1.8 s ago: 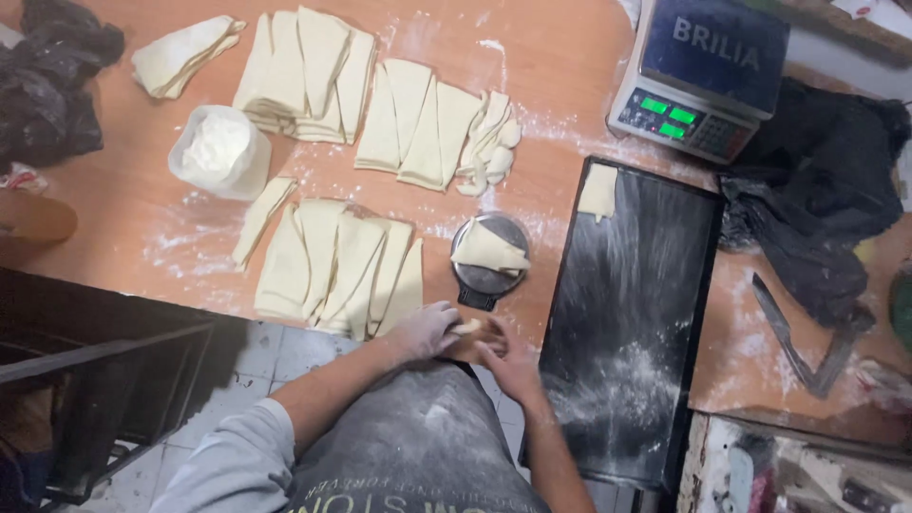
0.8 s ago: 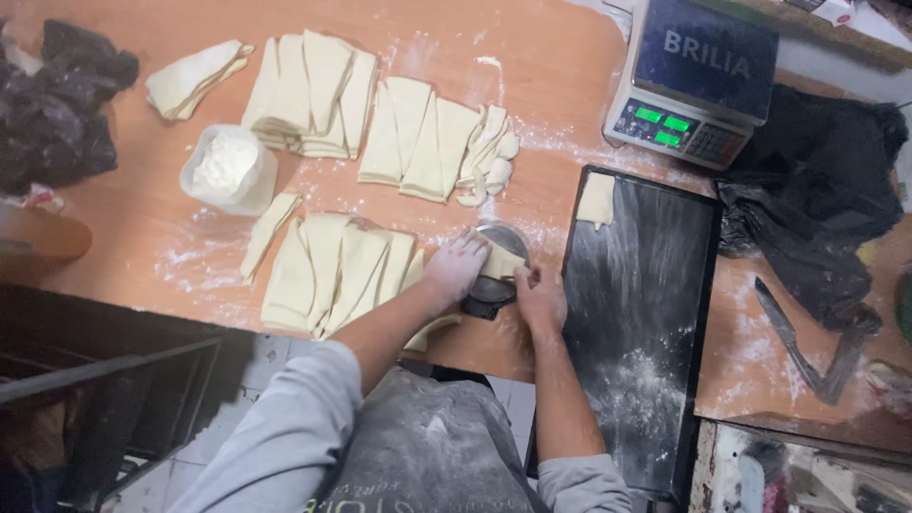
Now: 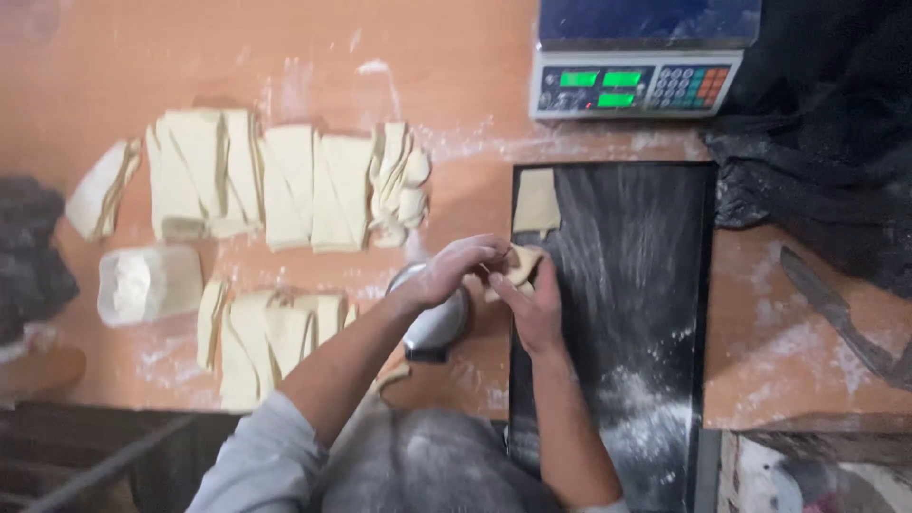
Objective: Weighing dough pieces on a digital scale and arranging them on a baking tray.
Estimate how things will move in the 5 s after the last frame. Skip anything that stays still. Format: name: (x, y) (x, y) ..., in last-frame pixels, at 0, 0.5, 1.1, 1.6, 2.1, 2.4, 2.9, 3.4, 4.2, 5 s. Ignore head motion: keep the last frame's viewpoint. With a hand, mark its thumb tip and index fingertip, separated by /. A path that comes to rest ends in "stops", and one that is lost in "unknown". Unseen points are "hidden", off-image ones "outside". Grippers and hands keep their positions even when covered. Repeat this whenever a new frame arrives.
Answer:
triangular dough piece: (519, 266) (536, 227) (526, 219) stops
triangular dough piece: (353, 341) (353, 341) (353, 341) (337, 350) (297, 395) (322, 400) (388, 354) (382, 328) (365, 346) (365, 346)
small dough scrap: (392, 376) (392, 376) (392, 376) (392, 376) (392, 376) (392, 376) (392, 376) (392, 376) (379, 417) hidden
left hand: (485, 256)/(502, 261) (541, 203)/(545, 179) (402, 335)/(404, 322) (260, 472)/(263, 459) (269, 448)/(279, 418) (284, 432)/(298, 405) (339, 299)/(330, 306) (361, 341)/(346, 327) (352, 455)/(356, 428) (347, 399)/(347, 387)
right hand: (501, 282)/(516, 256) (531, 250)/(554, 239) (421, 293)/(425, 279) (312, 399)/(317, 382) (299, 426)/(297, 414) (322, 418)/(321, 388) (451, 391)/(462, 396) (407, 343)/(436, 347) (356, 456)/(363, 437) (403, 378)/(413, 363)

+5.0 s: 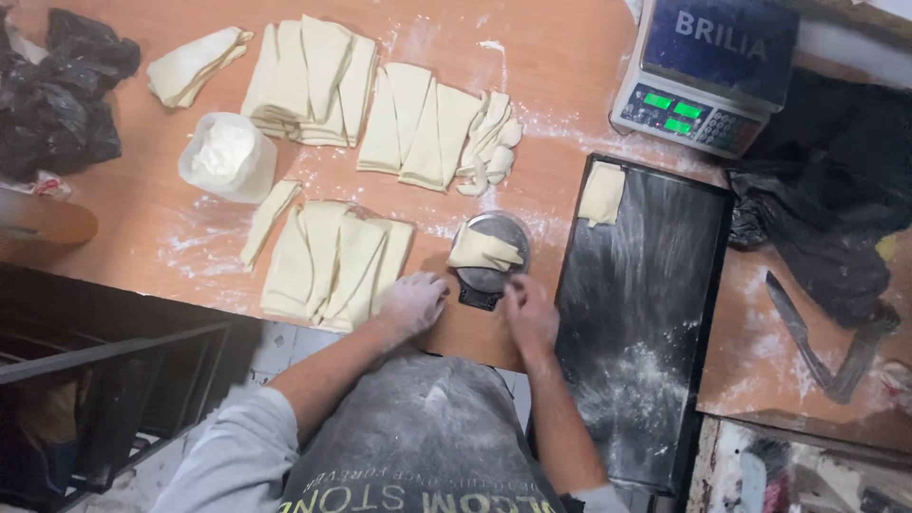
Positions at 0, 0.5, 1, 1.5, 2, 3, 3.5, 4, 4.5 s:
triangular dough piece: (482, 251) (486, 243) (488, 250) (488, 250) (488, 250) (594, 258) (590, 240) (610, 209) (610, 209)
left hand: (445, 302)/(444, 292) (518, 263)/(524, 250) (505, 303)/(510, 269) (432, 360)/(434, 359) (451, 298)/(456, 288) (617, 243)/(613, 226) (629, 201)/(643, 173) (515, 183)/(512, 171) (290, 314)/(281, 306)
right hand: (504, 289)/(511, 281) (536, 256)/(538, 252) (518, 318)/(518, 306) (436, 372)/(446, 360) (508, 292)/(518, 285) (612, 245)/(613, 234) (620, 236)/(631, 238) (622, 205)/(632, 193) (365, 241)/(371, 209)

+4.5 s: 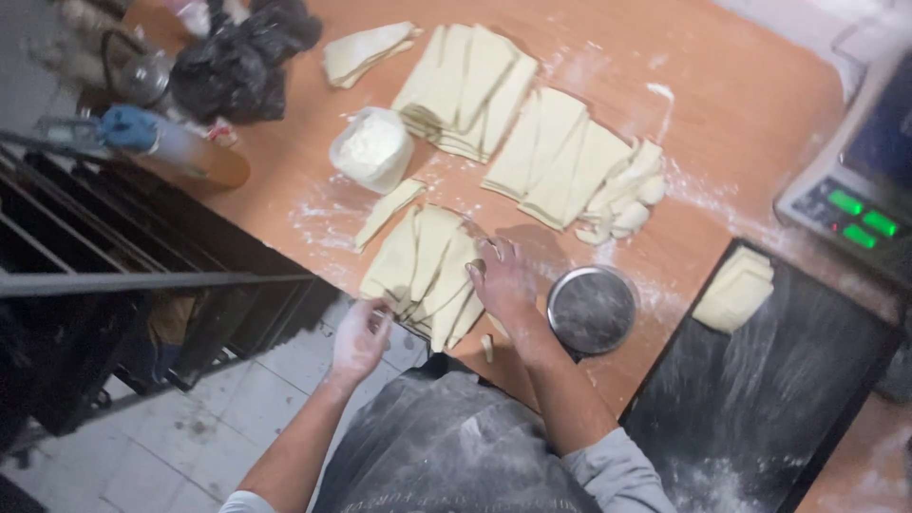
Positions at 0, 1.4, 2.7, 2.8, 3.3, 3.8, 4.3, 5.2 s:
triangular dough piece: (453, 274) (604, 333) (579, 317) stops
small dough scrap: (487, 346) (487, 346) (487, 346) (487, 346) (487, 346) (487, 346) (487, 346) (507, 344)
left hand: (385, 314)/(379, 302) (590, 292)/(576, 279) (485, 386)/(496, 365) (488, 388)/(500, 368) (475, 394)/(475, 390) (455, 394)/(454, 382) (490, 408)/(485, 393) (525, 345)/(522, 340)
right hand: (470, 270)/(485, 240) (665, 386)/(666, 396) (499, 398)/(501, 387) (496, 398)/(498, 390) (515, 385)/(521, 378) (555, 356)/(557, 337) (479, 418)/(489, 403) (593, 400)/(596, 381)

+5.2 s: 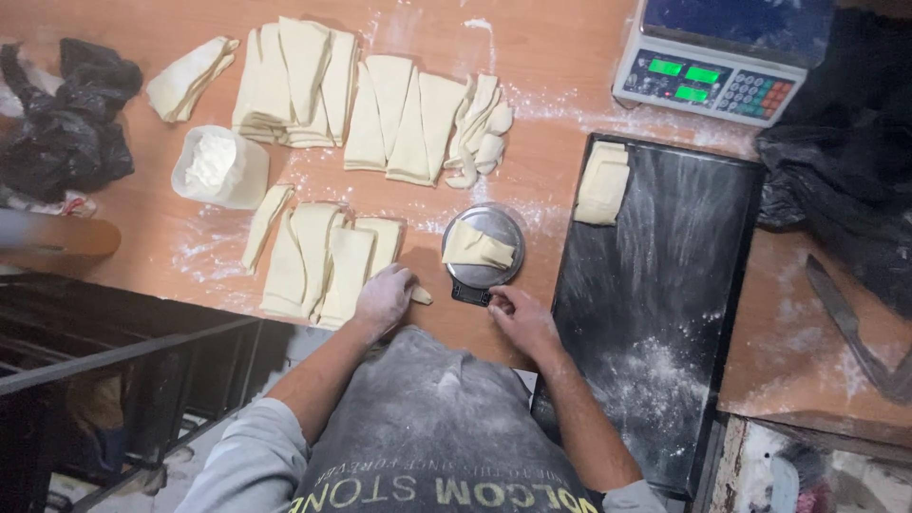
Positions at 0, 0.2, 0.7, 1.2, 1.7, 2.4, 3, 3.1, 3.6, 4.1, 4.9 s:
triangular dough piece: (476, 247) (476, 247) (467, 235) (484, 247) (503, 269) (580, 243) (602, 215) (608, 195) stops
triangular dough piece: (346, 271) (346, 271) (346, 271) (346, 271) (346, 271) (346, 271) (346, 271) (346, 271) (352, 264) (341, 257) (367, 281)
left hand: (416, 284)/(414, 281) (449, 269)/(447, 264) (469, 256)/(470, 244) (460, 270)/(468, 246) (454, 246)/(452, 233) (582, 198)/(585, 197) (560, 168)/(565, 153) (471, 171)/(475, 158) (231, 284)/(237, 274) (297, 284)/(298, 270) (329, 278)/(336, 279)
right hand: (492, 309)/(493, 292) (495, 300)/(494, 282) (477, 269)/(477, 235) (499, 259)/(507, 241) (533, 293)/(547, 288) (597, 235)/(609, 229) (594, 222)/(612, 208) (558, 215)/(570, 202) (332, 242)/(341, 216) (320, 267)/(323, 249) (344, 277)/(349, 271)

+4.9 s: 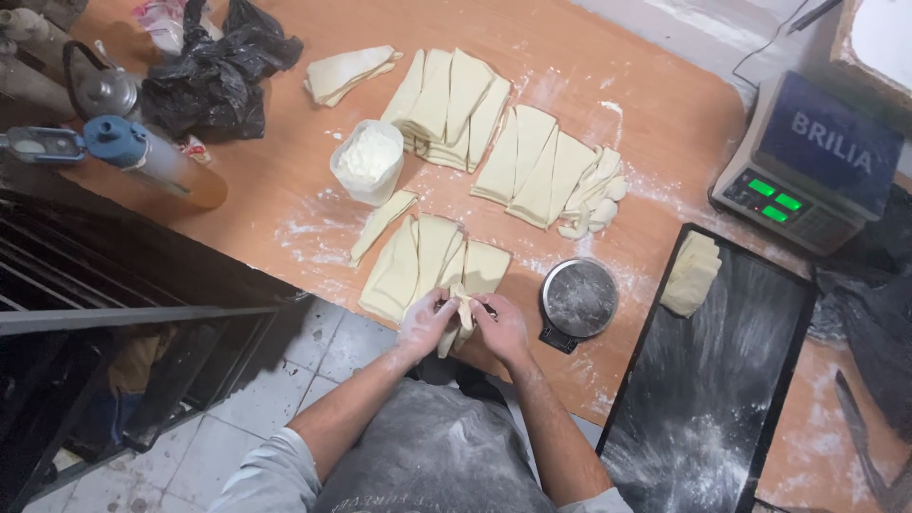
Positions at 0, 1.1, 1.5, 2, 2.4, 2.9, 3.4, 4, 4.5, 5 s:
triangular dough piece: (459, 311) (506, 338) (600, 325) (571, 298) stops
small dough scrap: (524, 336) (524, 336) (524, 336) (535, 324) (548, 353) (512, 390) (507, 383) (480, 384) (499, 403) (499, 391)
left hand: (456, 300)/(454, 302) (531, 296)/(516, 294) (595, 268)/(572, 270) (530, 327)/(538, 311) (537, 350)/(535, 339) (507, 387)/(502, 381) (505, 379)/(502, 379) (488, 396)/(486, 383) (501, 402)/(497, 393) (507, 395)/(501, 385)
right hand: (474, 302)/(472, 298) (532, 366)/(522, 359) (687, 377)/(678, 389) (632, 331)/(636, 336) (571, 371)/(573, 354) (512, 400)/(519, 384) (509, 393)/(515, 382) (569, 328)/(575, 315) (494, 415)/(505, 393) (512, 404)/(516, 388)

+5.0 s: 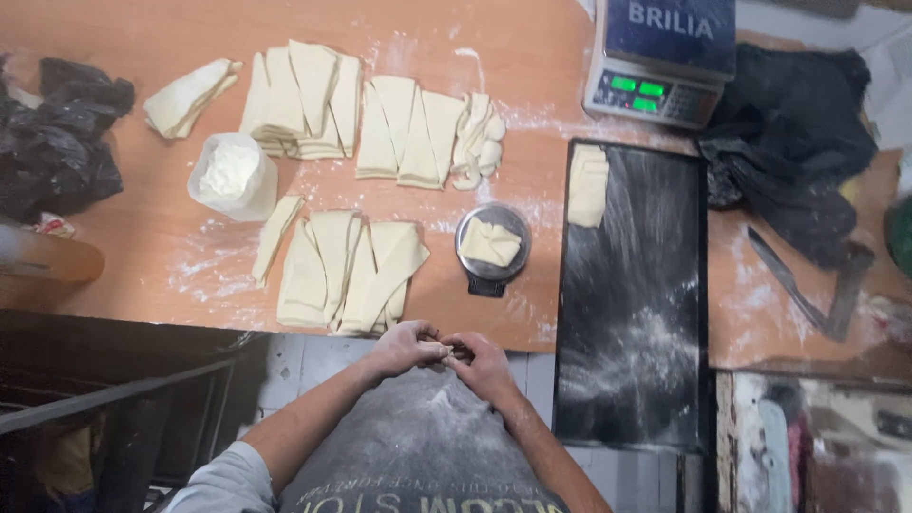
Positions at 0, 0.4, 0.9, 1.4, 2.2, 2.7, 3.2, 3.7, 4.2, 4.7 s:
triangular dough piece: (490, 242) (493, 247) (489, 247) (494, 264) (582, 251) (591, 221) (580, 220) stops
triangular dough piece: (390, 276) (390, 276) (390, 276) (390, 276) (390, 276) (390, 276) (375, 299) (378, 306) (436, 330) (508, 264)
left hand: (443, 349)/(438, 343) (482, 253)/(482, 244) (478, 258)/(493, 230) (478, 232)/(475, 220) (595, 220)/(598, 210) (558, 207)/(556, 190) (369, 343)/(366, 337) (354, 308)/(349, 287) (436, 279)/(424, 285) (476, 217)/(457, 214)
right hand: (448, 356)/(449, 339) (517, 247)/(523, 229) (539, 235)/(540, 225) (556, 263)/(556, 255) (603, 251)/(617, 245) (595, 225)/(613, 210) (386, 256)/(389, 220) (361, 302)/(354, 289) (421, 324)/(425, 324) (571, 270)/(577, 282)

